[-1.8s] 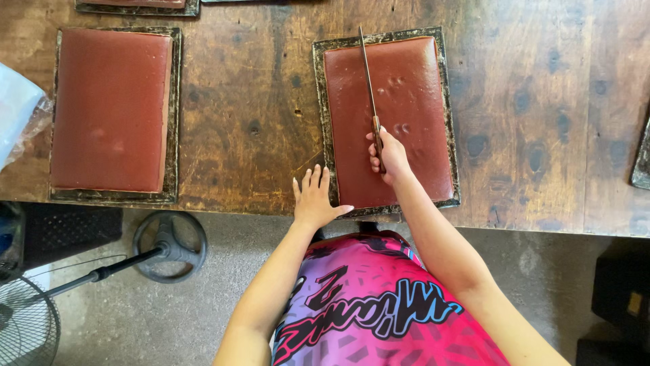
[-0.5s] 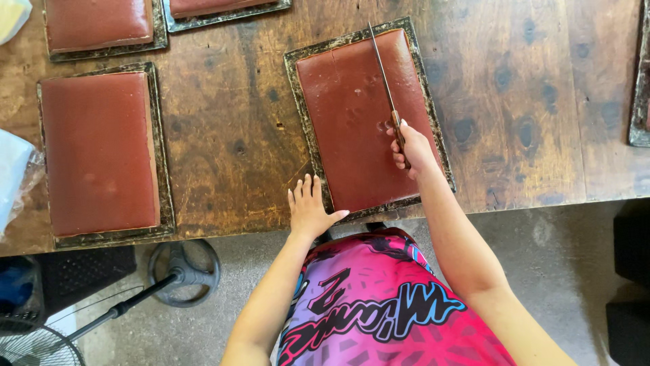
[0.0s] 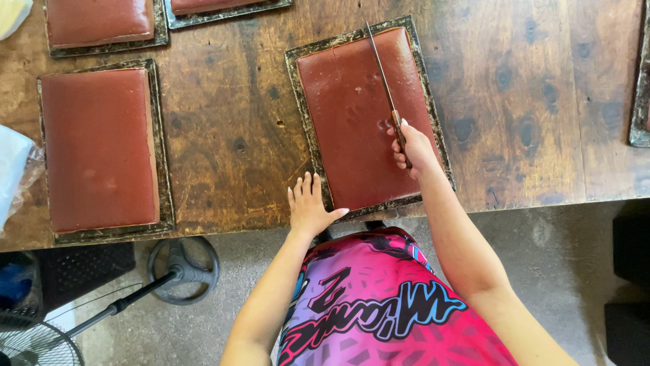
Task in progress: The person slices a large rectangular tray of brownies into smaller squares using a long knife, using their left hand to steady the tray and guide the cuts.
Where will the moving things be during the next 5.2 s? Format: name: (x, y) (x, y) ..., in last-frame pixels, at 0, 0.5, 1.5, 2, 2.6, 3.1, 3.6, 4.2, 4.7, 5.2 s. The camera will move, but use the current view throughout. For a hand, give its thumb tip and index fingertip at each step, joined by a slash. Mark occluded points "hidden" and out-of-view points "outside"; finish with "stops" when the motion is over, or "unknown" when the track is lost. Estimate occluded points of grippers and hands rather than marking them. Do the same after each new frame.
long knife with wooden handle: (389, 96) (386, 89) (392, 98) (357, 101) stops
right hand: (405, 121)/(392, 134) (403, 121)/(386, 133) (387, 151)/(388, 142) (375, 127)/(358, 138) (372, 130)/(358, 140) (374, 131)/(359, 140) (374, 132)/(361, 141) (369, 133)/(357, 145) stops

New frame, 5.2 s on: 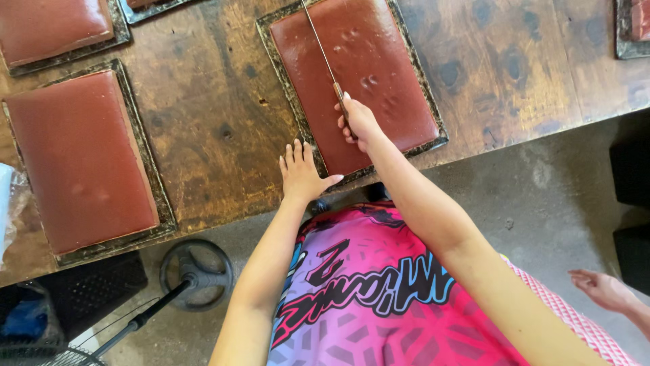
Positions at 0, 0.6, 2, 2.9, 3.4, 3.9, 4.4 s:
long knife with wooden handle: (330, 69) (335, 76) (338, 81) (338, 79) (337, 80) (337, 82) (335, 75)

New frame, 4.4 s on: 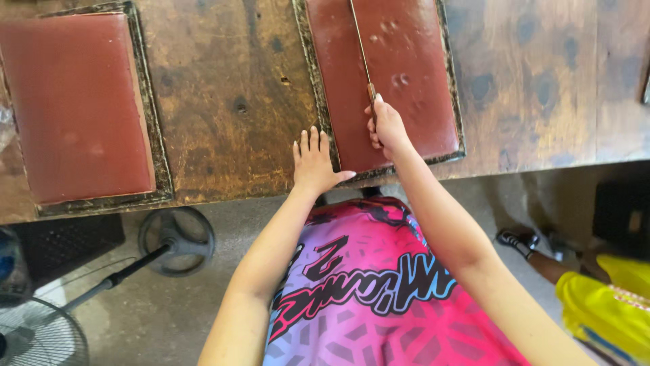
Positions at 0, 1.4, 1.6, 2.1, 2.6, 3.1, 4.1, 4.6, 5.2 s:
long knife with wooden handle: (366, 66) (369, 92) (373, 102) (376, 135) (380, 174) (387, 220) (428, 38) (412, 45) (411, 43)
right hand: (379, 97)/(368, 113) (382, 115)/(370, 133) (385, 124)/(373, 141) (389, 167)/(379, 180) (393, 206)/(382, 215) (403, 263)/(393, 270) (446, 62)/(423, 80) (426, 76)/(408, 94) (423, 74)/(407, 92)

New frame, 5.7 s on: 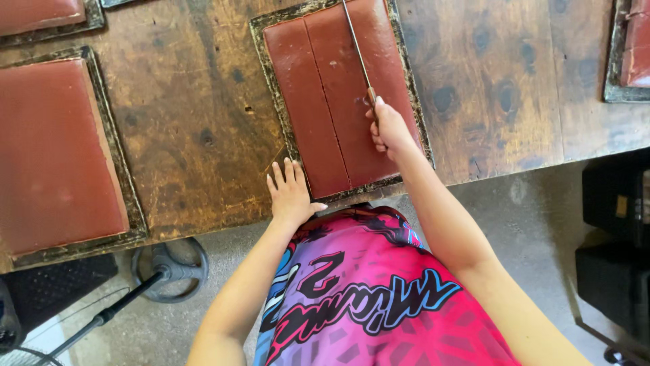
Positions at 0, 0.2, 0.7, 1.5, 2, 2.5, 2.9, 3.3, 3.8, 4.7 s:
long knife with wooden handle: (366, 73) (368, 80) (366, 77) (383, 152) (385, 165) (428, 257) (489, 191) (459, 172) (381, 139) (357, 116)
metal tray with brownie slab: (341, 98) (341, 98) (341, 98) (341, 98) (341, 98) (341, 98) (355, 104) (372, 109) (393, 101) (393, 101)
left hand: (324, 208)/(292, 161) (325, 208)/(293, 161) (323, 208)/(293, 160) (320, 206)/(291, 157) (319, 205)/(292, 154) (313, 194)/(279, 152) (321, 180)/(302, 190) (370, 216)/(370, 209) (297, 179)/(293, 174) (297, 212)/(294, 205)
right hand: (381, 100)/(371, 117) (384, 110)/(374, 127) (380, 105)/(371, 122) (397, 179)/(386, 193) (394, 199)/(390, 206) (457, 303)/(437, 310) (497, 243)/(475, 246) (476, 223)/(456, 228) (404, 184)/(387, 190) (377, 153)/(363, 163)

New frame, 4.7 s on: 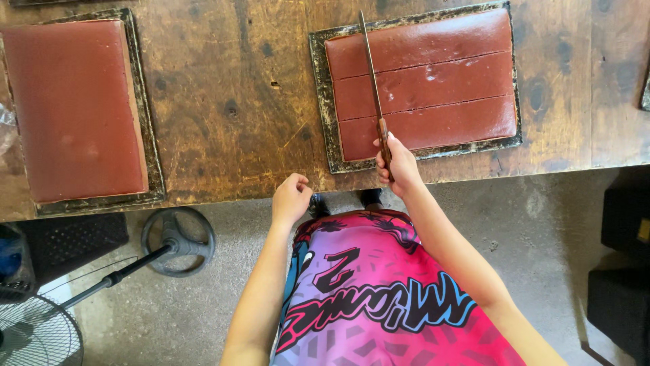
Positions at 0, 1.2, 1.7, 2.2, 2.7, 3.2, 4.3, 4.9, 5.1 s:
long knife with wooden handle: (377, 97) (379, 93) (377, 93) (380, 104) (377, 95) (383, 134) (457, 184) (411, 83) (411, 83)
left hand: (306, 189)/(304, 182) (360, 164)/(332, 121) (364, 164)/(330, 122) (365, 163)/(329, 119) (366, 161)/(328, 121) (367, 159)/(328, 120) (367, 162)/(329, 124) (344, 170)/(311, 137) (343, 166)/(311, 136)
right hand: (392, 136)/(377, 145) (391, 137)/(378, 146) (389, 135)/(378, 146) (392, 147)/(380, 160) (394, 136)/(381, 150) (395, 165)/(384, 178) (471, 229)/(452, 236) (427, 127)/(411, 139) (426, 126)/(410, 138)

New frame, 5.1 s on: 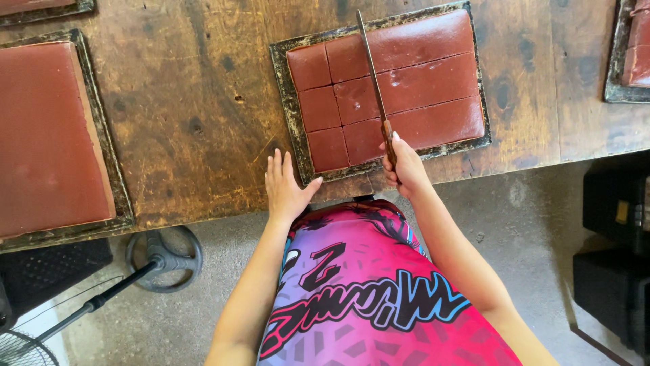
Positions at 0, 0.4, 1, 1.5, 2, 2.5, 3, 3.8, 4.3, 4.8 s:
long knife with wooden handle: (379, 95) (378, 100) (374, 99) (368, 92) (372, 105) (374, 128) (374, 139) (433, 215) (430, 137) (449, 117)
left hand: (319, 181)/(285, 152) (329, 172)/(295, 143) (360, 161)/(319, 118) (363, 162)/(324, 116) (362, 162)/(325, 115) (362, 160)/(325, 117) (360, 160)/(323, 117) (348, 172)/(321, 126) (322, 185)/(283, 148) (296, 177)/(250, 152)
right hand: (398, 136)/(383, 148) (398, 141)/(384, 153) (392, 142)/(380, 155) (387, 135)/(376, 147) (390, 145)/(377, 159) (386, 157)/(376, 169) (388, 172)/(378, 183) (447, 261)/(426, 270) (449, 186)/(429, 198) (457, 173)/(450, 180)

